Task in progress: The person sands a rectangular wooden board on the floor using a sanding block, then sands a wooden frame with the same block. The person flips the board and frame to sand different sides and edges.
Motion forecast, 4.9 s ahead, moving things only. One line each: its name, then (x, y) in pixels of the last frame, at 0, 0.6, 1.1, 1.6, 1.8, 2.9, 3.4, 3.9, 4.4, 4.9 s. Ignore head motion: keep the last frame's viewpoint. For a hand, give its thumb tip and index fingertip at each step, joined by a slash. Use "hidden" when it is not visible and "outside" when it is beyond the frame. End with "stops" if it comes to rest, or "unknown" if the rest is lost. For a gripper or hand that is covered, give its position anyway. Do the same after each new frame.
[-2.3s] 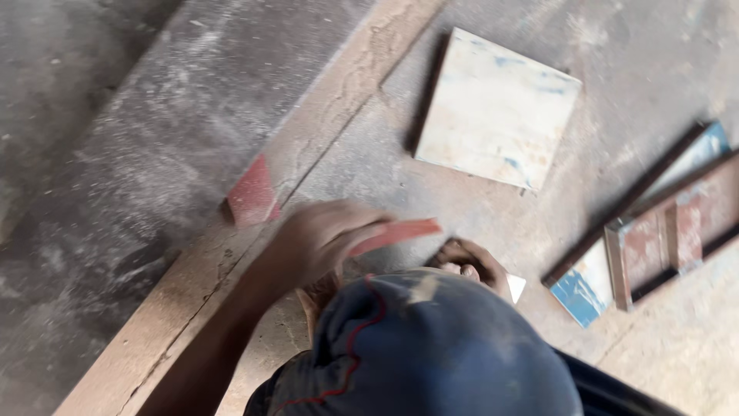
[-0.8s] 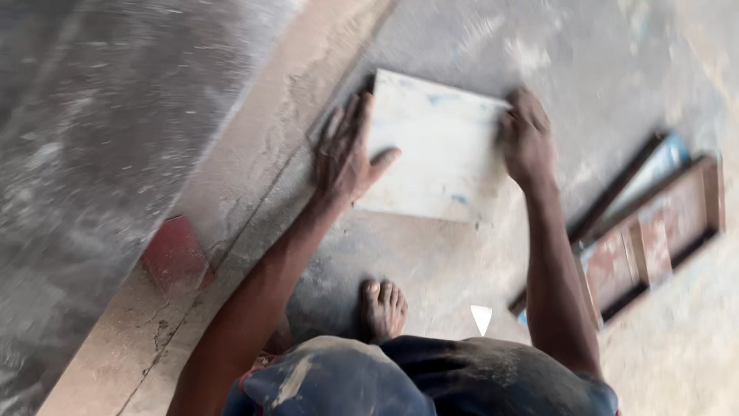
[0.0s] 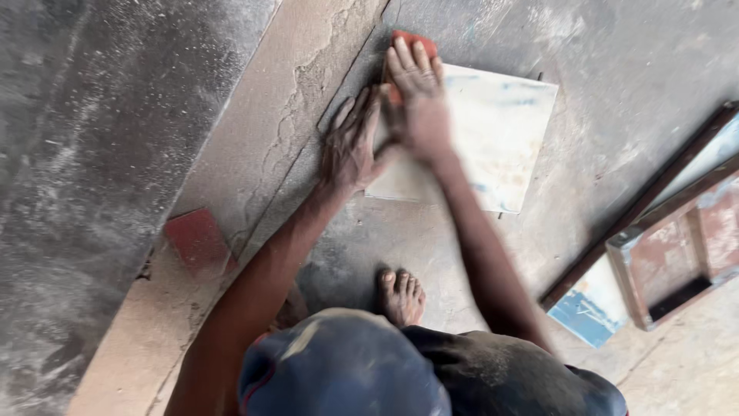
white rectangular board with blue marks: (460, 136) (444, 132) (440, 131) (451, 137) (453, 152) (451, 205) stops
red-orange sanding block: (410, 64) (528, 88) (538, 86) (486, 132) (481, 153) hidden hidden hidden (534, 96) (523, 107)
left hand: (402, 138)/(377, 80) (402, 158)/(377, 85) (402, 159)/(379, 83) (419, 104)/(393, 22) (411, 122)/(394, 50) (398, 219)/(383, 142) (399, 220)/(385, 144) (399, 220)/(385, 143) (399, 222)/(376, 132) (396, 220)/(379, 136)
right hand: (402, 92)/(409, 55) (509, 87)/(501, 66) (501, 75)/(522, 39) (447, 148)/(479, 117) (447, 168)/(482, 141) (461, 111)/(499, 78) (468, 95)/(510, 63) (484, 84)/(524, 48) (478, 111)/(504, 76) (485, 132)/(499, 96)

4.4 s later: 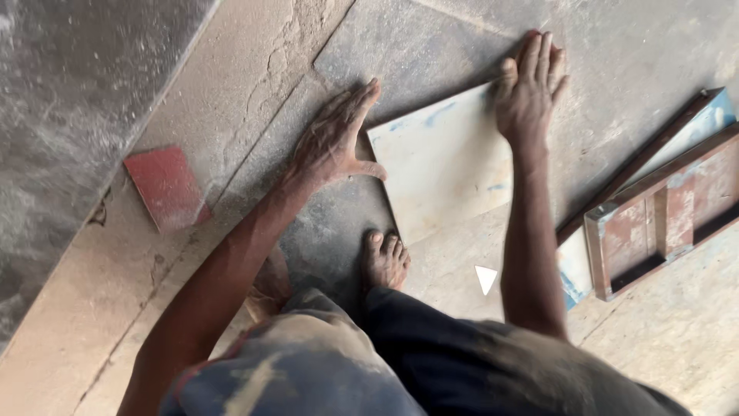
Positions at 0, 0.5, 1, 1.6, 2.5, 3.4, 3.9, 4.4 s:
white rectangular board with blue marks: (453, 153) (453, 152) (455, 157) (461, 144) (504, 114) (508, 102) (485, 92) (453, 105)
red-orange sanding block: (533, 64) (522, 73) (524, 53) hidden hidden hidden hidden (453, 200)
left hand: (388, 184)/(373, 84) (386, 182)/(375, 89) (383, 178)/(386, 108) (380, 180)/(401, 104) (432, 102)/(481, 50) (429, 143)/(462, 40) (415, 183)/(402, 173) (457, 116)/(464, 49)
right hand: (476, 75)/(506, 39) (482, 97)/(499, 61) (503, 63)/(544, 39) (493, 179)/(535, 164) (543, 111)/(592, 87) (481, 156)/(523, 135) (510, 147)/(530, 125) (426, 197)/(465, 174)

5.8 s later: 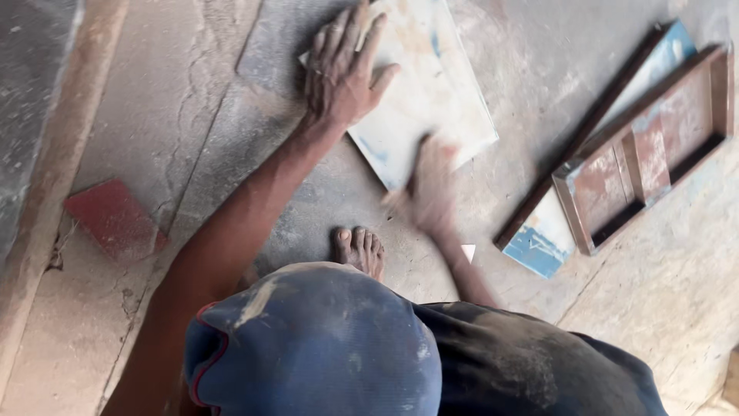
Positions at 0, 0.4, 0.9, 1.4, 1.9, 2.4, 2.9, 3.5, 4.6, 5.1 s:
white rectangular board with blue marks: (406, 87) (403, 101) (405, 91) (408, 95) (412, 86) (413, 93) (405, 94) (404, 98) (387, 153) (388, 152)
red-orange sanding block: (436, 159) (441, 155) (447, 151) (453, 146) (438, 177) (455, 119) (437, 6) (441, 15) hidden hidden
left hand: (397, 69)/(380, 13) (395, 64)/(380, 18) (393, 56)/(385, 16) (400, 59)/(384, 16) (405, 60)/(383, 13) (402, 62)/(381, 18) (369, 52)/(349, 14) (371, 45)/(354, 6) (396, 69)/(379, 65) (387, 63)/(376, 62)
right hand: (393, 180)/(440, 132) (420, 153)/(448, 115) (421, 140)/(458, 102) (410, 162)/(462, 126) (410, 175)/(467, 136) (415, 141)/(451, 107) (404, 46)/(420, 11) (412, 29)/(423, 2) (394, 144)/(420, 100) (374, 233)/(377, 182)

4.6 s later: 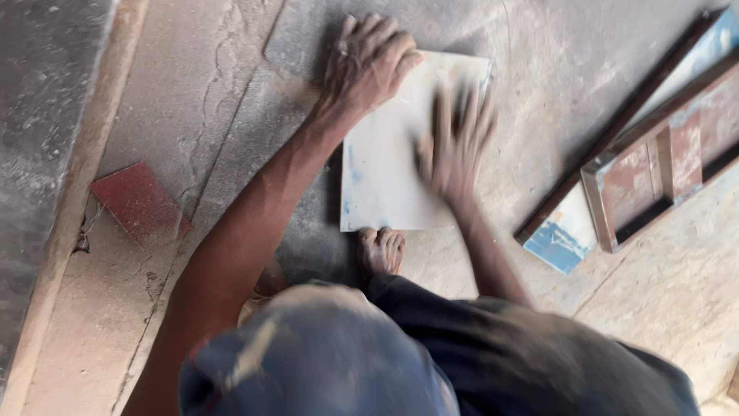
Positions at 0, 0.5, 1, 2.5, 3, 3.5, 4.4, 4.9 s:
left hand: (424, 52)/(406, 48) (415, 46)/(403, 44) (411, 46)/(401, 44) (400, 39)/(396, 37) unknown
right hand: (417, 131)/(445, 85) (394, 221)/(397, 169) (404, 117)/(413, 61) (396, 199)/(403, 160) (398, 141)/(434, 99) (434, 8)/outside (396, 195)/(420, 153) (406, 72)/(449, 26)

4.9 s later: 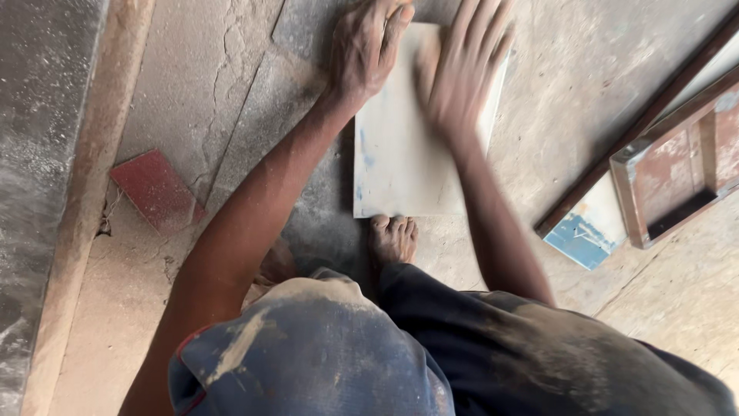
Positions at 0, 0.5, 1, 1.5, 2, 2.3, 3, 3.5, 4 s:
right hand: (418, 53)/(464, 3) outside (412, 14)/outside (378, 110)/(412, 56) (370, 123)/(406, 72) outside outside (410, 46)/outside (422, 111)/(450, 56)

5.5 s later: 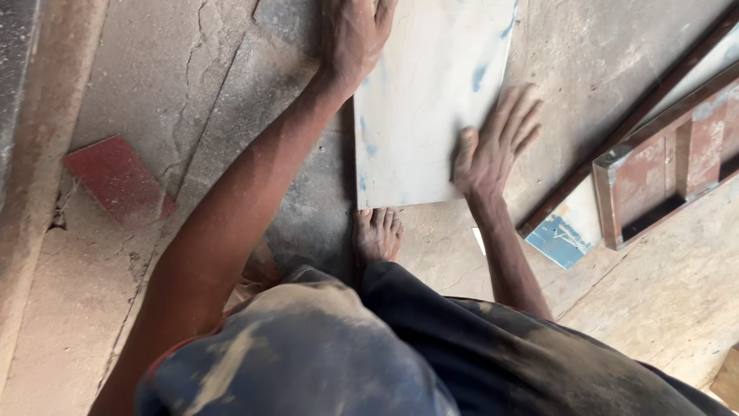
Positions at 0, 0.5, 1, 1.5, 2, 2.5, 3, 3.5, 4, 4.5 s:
red-orange sanding block: hidden hidden hidden (452, 39) (508, 28) (484, 22) (416, 28) (441, 33) (464, 39) (470, 39)
right hand: (452, 135)/(500, 91) (447, 141)/(490, 99) (452, 133)/(501, 98) (413, 38)/outside (413, 50)/outside (413, 50)/outside (383, 44)/outside (350, 26)/outside (412, 48)/outside (445, 39)/(497, 1)

